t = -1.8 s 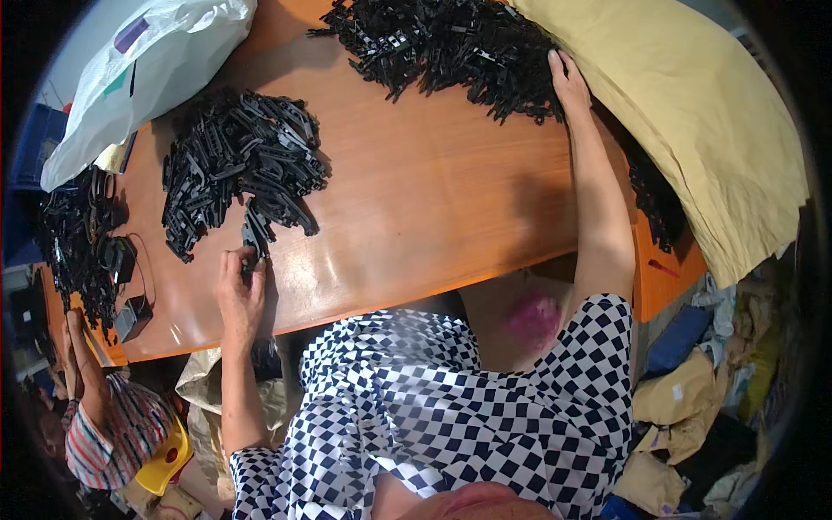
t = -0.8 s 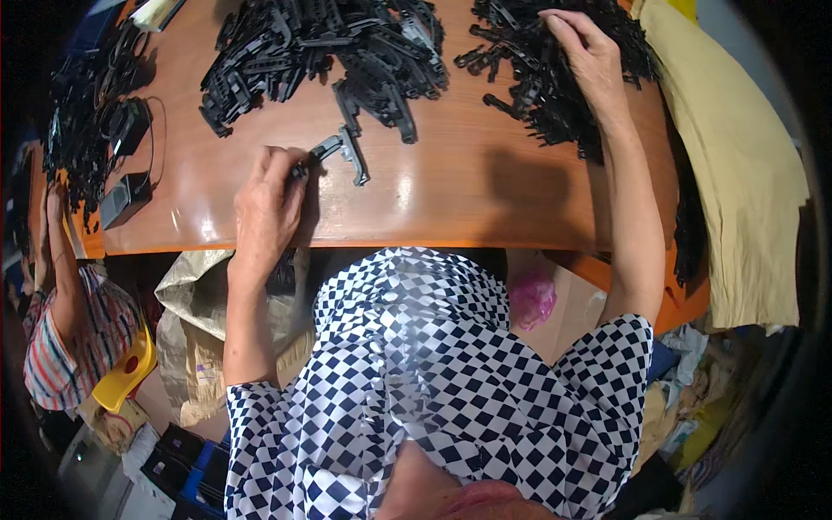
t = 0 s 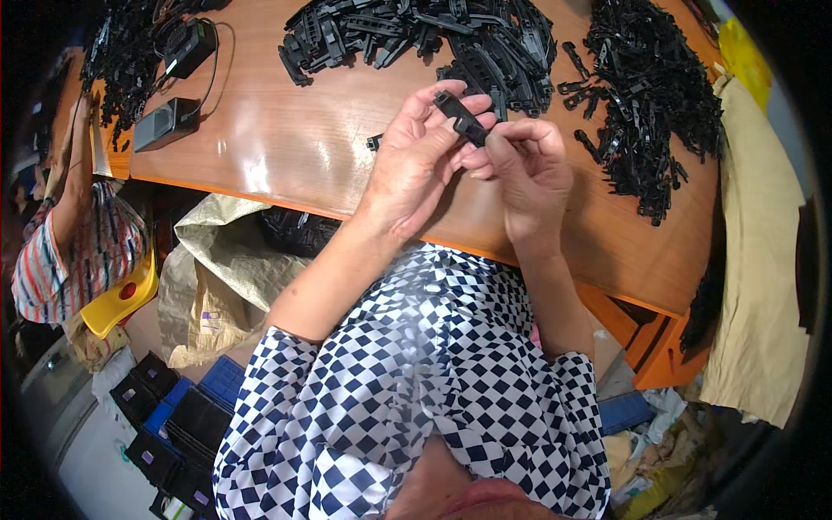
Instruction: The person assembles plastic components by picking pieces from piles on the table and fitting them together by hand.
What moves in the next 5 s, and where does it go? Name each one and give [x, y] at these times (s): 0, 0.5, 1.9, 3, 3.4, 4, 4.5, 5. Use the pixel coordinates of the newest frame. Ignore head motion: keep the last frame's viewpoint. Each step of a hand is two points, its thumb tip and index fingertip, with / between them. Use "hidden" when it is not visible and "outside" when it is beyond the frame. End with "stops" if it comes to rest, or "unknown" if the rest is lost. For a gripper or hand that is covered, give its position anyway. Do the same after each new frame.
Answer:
black plastic housing: [458, 114] [463, 118] [347, 147] [357, 140] [403, 183] hidden hidden hidden
black plastic housing: [377, 142] [377, 142] [403, 135] [396, 132] [418, 120] [387, 147] [374, 165] hidden
thin black plastic lever: [588, 144] [588, 144] [585, 143] [412, 144] [424, 127] [377, 156] [376, 200] hidden
left hand: [457, 115]/[458, 85] [475, 132]/[476, 97] [371, 144]/[363, 124] [397, 129]/[386, 117] [424, 131]/[419, 107] [391, 154]/[395, 127] [363, 181]/[369, 152] [249, 226]/[234, 210]
right hand: [493, 140]/[497, 129] [479, 144]/[482, 135] [583, 151]/[597, 135] [428, 158]/[426, 145] [443, 144]/[437, 130] [406, 164]/[410, 134] [381, 186]/[386, 185] [511, 167]/[510, 154]

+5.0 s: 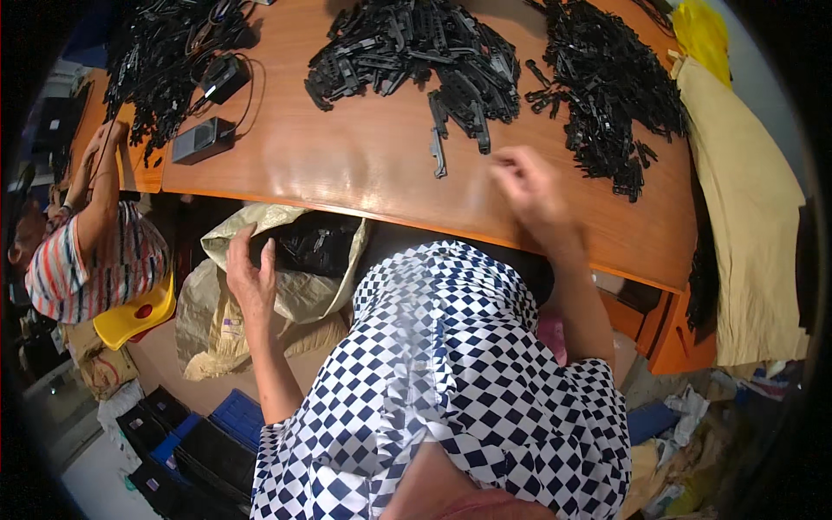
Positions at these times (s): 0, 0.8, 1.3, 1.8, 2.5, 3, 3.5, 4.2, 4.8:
black plastic housing: [438, 152] [423, 133] [431, 111] [423, 135] [439, 155] [459, 155] [410, 139] [389, 126] [411, 137]
thin black plastic lever: [539, 96] [550, 109] [445, 127] [437, 139] [451, 163] [467, 164] hidden hidden hidden
black plastic housing: [438, 113] [438, 113] [438, 113] [438, 113] [438, 113] [438, 113] [438, 113] [419, 123] [428, 128]
thin black plastic lever: hidden [537, 89] [537, 89] [537, 89] [537, 89] [537, 89] [535, 90] [435, 138] [443, 135]
left hand: [264, 241]/[251, 225] [421, 154]/[421, 143] [429, 118]/[439, 111] [443, 140]/[441, 130] [443, 159]/[449, 151] [455, 159]/[465, 155] [396, 107]/[414, 113] [414, 131]/[408, 128] [439, 134]/[433, 127]
right hand: [500, 172]/[499, 161] [558, 117]/[557, 106] [454, 136]/[446, 125] [447, 153]/[448, 147] [442, 179]/[442, 169] [456, 182]/[460, 170] [546, 93]/[546, 80] [443, 146]/[432, 136] [445, 153]/[442, 142]

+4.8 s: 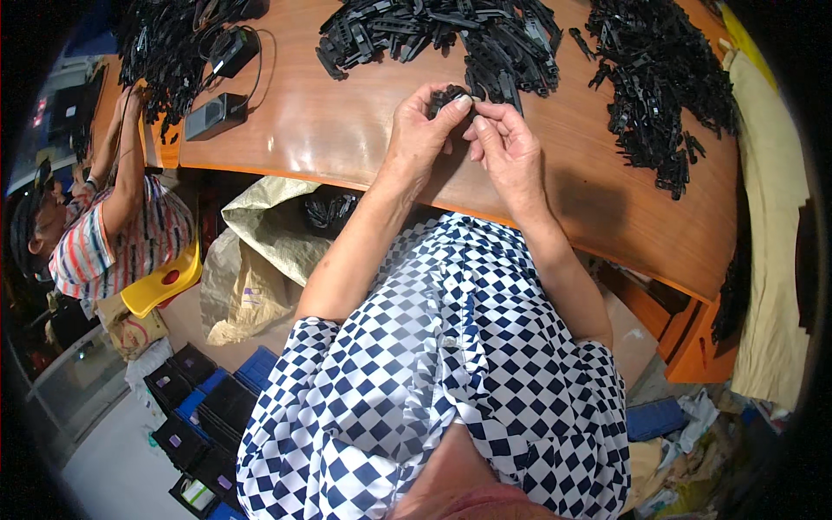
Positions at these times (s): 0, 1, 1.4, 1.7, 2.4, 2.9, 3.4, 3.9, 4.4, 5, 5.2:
black plastic housing: [434, 107] hidden hidden [442, 167] [427, 177] hidden hidden hidden hidden hidden hidden
black plastic housing: [452, 97] [479, 114] [468, 125] [463, 136] [443, 155] [385, 157] hidden hidden hidden hidden hidden
thin black plastic lever: [469, 104] [487, 130] [477, 136] [473, 144] [453, 157] hidden hidden hidden hidden hidden hidden
black plastic housing: hidden hidden hidden hidden hidden hidden [472, 107] [457, 94] [429, 103] [469, 110] [469, 113]
thin black plastic lever: hidden hidden hidden hidden hidden hidden hidden hidden [581, 79] [488, 129] [491, 131]
left hand: [465, 103]/[459, 94] [462, 108]/[471, 100] [456, 121]/[463, 112] [448, 132]/[459, 119] [400, 131]/[447, 133] [403, 159]/[405, 149] [373, 166]/[373, 147] [446, 112]/[454, 102] [423, 105]/[435, 86] [478, 130]/[481, 95] [478, 131]/[482, 99]
right hand: [472, 122]/[470, 110] [463, 150]/[486, 121] [465, 152]/[480, 135] [464, 159]/[475, 143] [452, 160]/[451, 142] [432, 194]/[437, 169] [601, 114]/[605, 114] [639, 99]/[642, 100] [580, 84]/[591, 80] [482, 133]/[487, 122] [483, 134]/[487, 124]

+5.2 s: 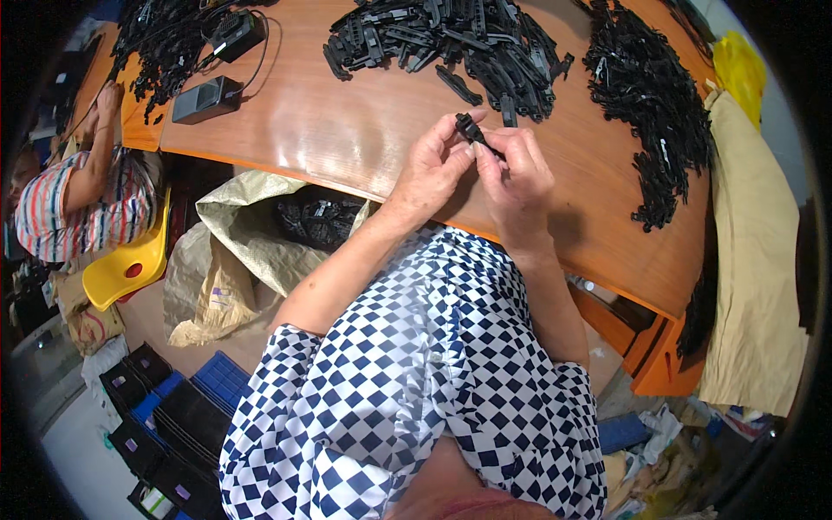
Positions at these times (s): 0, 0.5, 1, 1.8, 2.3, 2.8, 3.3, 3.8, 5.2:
black plastic housing: [468, 127] [474, 147] [488, 152] [458, 150] [439, 149] [440, 133] hidden hidden hidden
thin black plastic lever: [489, 147] [487, 158] [502, 166] hidden hidden hidden hidden hidden hidden
black plastic housing: [459, 86] [459, 86] [459, 86] [457, 98] [470, 97] [475, 109] [478, 122] [498, 133] hidden
thin black plastic lever: hidden hidden hidden [567, 73] [495, 105] [477, 120] [484, 140] [499, 149] hidden
thin black plastic lever: hidden hidden hidden [593, 103] [593, 103] [593, 103] [593, 103] [593, 103] [586, 144]
left hand: [477, 146]/[482, 115] [475, 143]/[482, 134] [488, 148]/[496, 139] [433, 102]/[442, 89] [464, 97]/[467, 91] [484, 123]/[483, 111] [470, 115]/[479, 104] [486, 126]/[495, 123] [340, 150]/[343, 136]
right hand: [481, 149]/[488, 139] [476, 166]/[491, 150] [482, 176]/[494, 164] [573, 81]/[579, 74] [508, 116]/[492, 101] [484, 134]/[478, 120] [468, 159]/[495, 138] [482, 156]/[496, 145] [575, 145]/[580, 140]

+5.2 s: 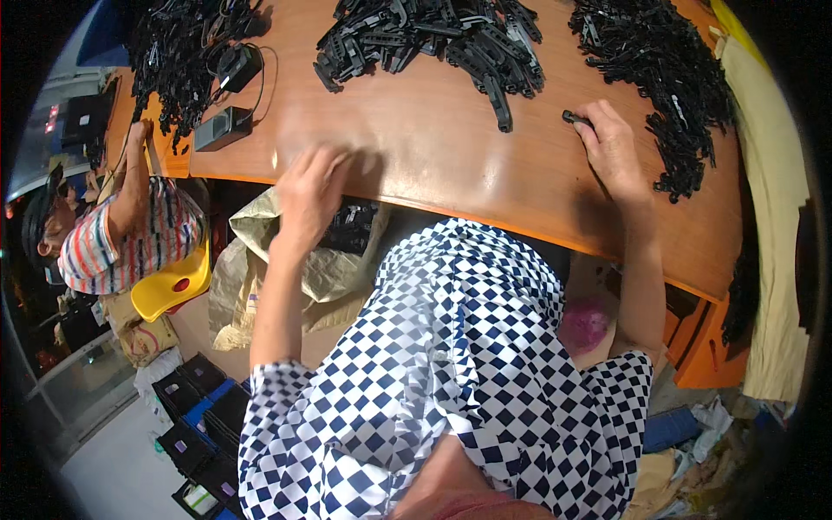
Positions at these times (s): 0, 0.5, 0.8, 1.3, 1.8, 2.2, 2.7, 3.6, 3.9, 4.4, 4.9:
black plastic housing: hidden [465, 65] [468, 86] [464, 106] [469, 145] [503, 148] [485, 156] [454, 170] [450, 132] [461, 132] hidden
thin black plastic lever: [577, 118] [557, 119] [492, 89] [465, 124] [480, 151] [537, 148] hidden hidden hidden hidden hidden
black plastic housing: [499, 107] [499, 107] [499, 107] [499, 107] [499, 107] [499, 107] [495, 121] [463, 112] [467, 115] [471, 118] [485, 127]
thin black plastic lever: hidden hidden hidden hidden hidden hidden [616, 88] [483, 117] [482, 122] [488, 122] [497, 142]
left hand: [343, 165]/[344, 151] [444, 67]/[460, 53] [477, 102]/[470, 73] [476, 117]/[478, 100] [472, 145]/[476, 128] [503, 138]/[506, 127] [468, 138]/[503, 125] [471, 126]/[484, 110] [481, 132]/[485, 106] [489, 118]/[493, 113] [481, 122]/[483, 105]
right hand: [580, 123]/[584, 117] [546, 133]/[551, 126] [495, 107]/[504, 93] [478, 124]/[484, 113] [467, 174]/[481, 156] [500, 166]/[515, 150] [622, 94]/[620, 77] [493, 125]/[496, 118] [493, 133]/[493, 127] [498, 137]/[500, 128] [487, 160]/[509, 130]

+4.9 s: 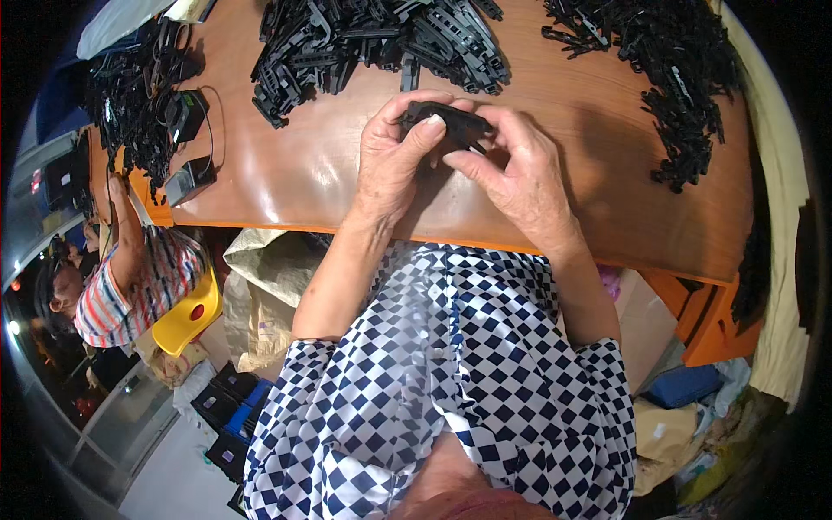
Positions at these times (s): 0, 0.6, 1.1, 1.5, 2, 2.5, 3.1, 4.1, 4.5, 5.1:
black plastic housing: hidden hidden hidden hidden [424, 66] [429, 87] [422, 99] [442, 127] [458, 136] hidden
thin black plastic lever: hidden hidden hidden [598, 45] [584, 74] [466, 97] [450, 118] [457, 141] [472, 147] hidden
left hand: [439, 118]/[440, 97] [431, 135]/[442, 105] [294, 256]/[290, 240] [381, 112]/[390, 96] [417, 78]/[419, 65] [437, 105]/[430, 71] [431, 103]/[432, 83] [428, 127]/[440, 106] [443, 137]/[456, 117] [382, 112]/[385, 99]
right hand: [454, 157]/[474, 118] [447, 154]/[461, 131] [585, 54]/[583, 39] [597, 48]/[606, 42] [581, 76]/[577, 47] [451, 104]/[462, 88] [442, 125]/[451, 111] [435, 154]/[457, 128] [453, 156]/[473, 133] [572, 52]/[583, 46]

